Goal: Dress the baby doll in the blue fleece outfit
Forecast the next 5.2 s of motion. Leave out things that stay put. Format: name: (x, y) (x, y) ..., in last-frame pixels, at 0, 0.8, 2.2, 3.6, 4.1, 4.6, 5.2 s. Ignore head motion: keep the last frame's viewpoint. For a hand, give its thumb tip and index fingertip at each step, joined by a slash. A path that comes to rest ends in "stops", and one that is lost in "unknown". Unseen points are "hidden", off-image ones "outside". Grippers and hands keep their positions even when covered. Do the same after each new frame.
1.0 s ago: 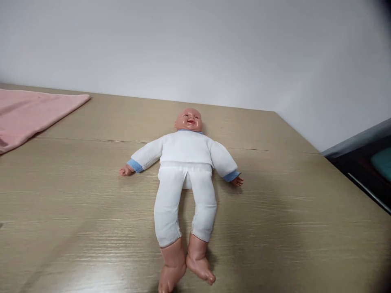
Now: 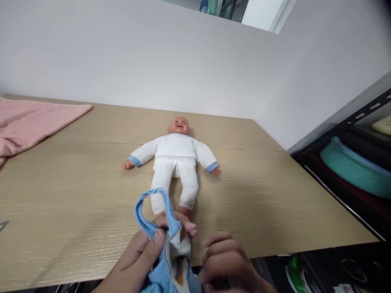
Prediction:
blue fleece elephant overalls: (170, 265) (170, 264) (168, 222) (172, 218) (173, 222) (175, 237) (165, 231)
right hand: (207, 291)/(197, 288) (186, 236)/(188, 220) (179, 229)/(169, 211) (173, 204)/(164, 189) (168, 237)/(161, 215) (172, 233)/(181, 236) (175, 231)/(171, 222)

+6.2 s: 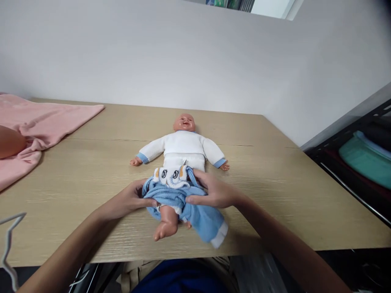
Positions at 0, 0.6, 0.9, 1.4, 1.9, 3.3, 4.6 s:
blue fleece elephant overalls: (180, 197) (183, 198) (196, 198) (202, 195) (202, 191) (194, 185) (202, 211)
left hand: (160, 202)/(162, 194) (164, 182)/(161, 165) (197, 203)/(201, 175) (206, 184)/(210, 177) (201, 179)/(207, 182) (199, 178)/(209, 180) (205, 206)/(208, 193)
right hand: (185, 201)/(180, 180) (199, 196)/(205, 193) (209, 183)/(212, 182) (220, 180)/(206, 173) (226, 193)/(214, 189) (216, 186)/(201, 179) (219, 213)/(212, 201)

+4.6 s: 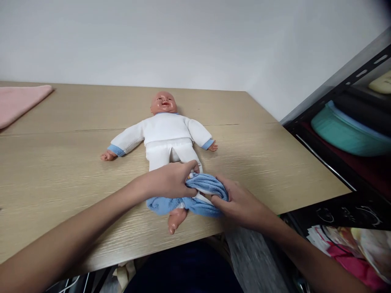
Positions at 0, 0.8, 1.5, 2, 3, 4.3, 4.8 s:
baby doll in white clothes: (169, 139) (169, 139) (169, 139) (169, 139) (169, 139) (167, 128) (173, 129)
blue fleece elephant overalls: (192, 197) (193, 195) (194, 181) (189, 177) (174, 163) (173, 155) (179, 155)
left hand: (194, 192)/(197, 178) (196, 194)/(201, 172) (198, 186)/(204, 167) (202, 185)/(201, 172) (147, 148)/(144, 150) (148, 157)/(154, 141) (149, 141)/(154, 136)
right hand: (210, 196)/(202, 185) (209, 199)/(210, 188) (211, 188)/(214, 174) (215, 184)/(209, 169) (182, 141)/(188, 143) (195, 154)/(186, 146) (196, 136)/(191, 140)

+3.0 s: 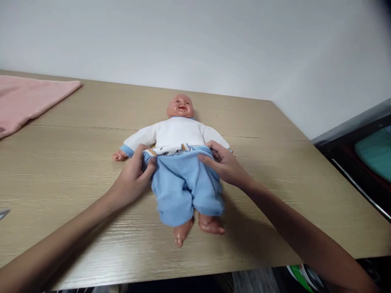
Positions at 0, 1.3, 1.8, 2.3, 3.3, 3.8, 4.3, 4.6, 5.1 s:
baby doll in white clothes: (180, 142) (182, 136) (188, 138) (190, 143) stops
blue fleece elephant overalls: (185, 177) (184, 165) (191, 167) (190, 159) (189, 163) (188, 162) (190, 161) (191, 162) (189, 159)
left hand: (158, 156)/(154, 158) (157, 165)/(166, 148) (161, 148)/(166, 142) (165, 145)/(172, 143) (169, 137)/(168, 143) (170, 127)/(169, 133) (167, 125)/(165, 132) (165, 125)/(162, 132) (161, 127)/(158, 136)
right hand: (197, 155)/(203, 156) (208, 168)/(200, 157) (212, 147)/(206, 150) unknown

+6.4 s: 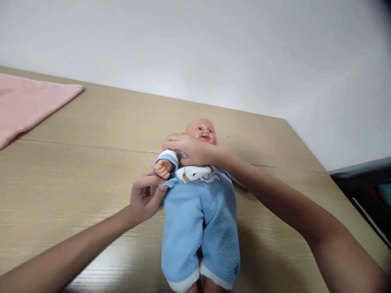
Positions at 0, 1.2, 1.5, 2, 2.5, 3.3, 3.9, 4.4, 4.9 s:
left hand: (165, 185)/(163, 186) (173, 150)/(166, 150) (179, 151)/(175, 152) (173, 178)/(167, 160) (158, 173)/(158, 167) (188, 157)/(187, 157) (186, 155)/(189, 154) (185, 152)/(183, 148) (181, 154)/(185, 152)
right hand: (177, 159)/(167, 158) (172, 152)/(177, 154) (173, 152)/(178, 151) (173, 153)/(173, 152) (190, 148)/(189, 153) (237, 185)/(236, 184) (234, 185)/(233, 184) (237, 187)/(241, 176) (250, 192)/(255, 177)

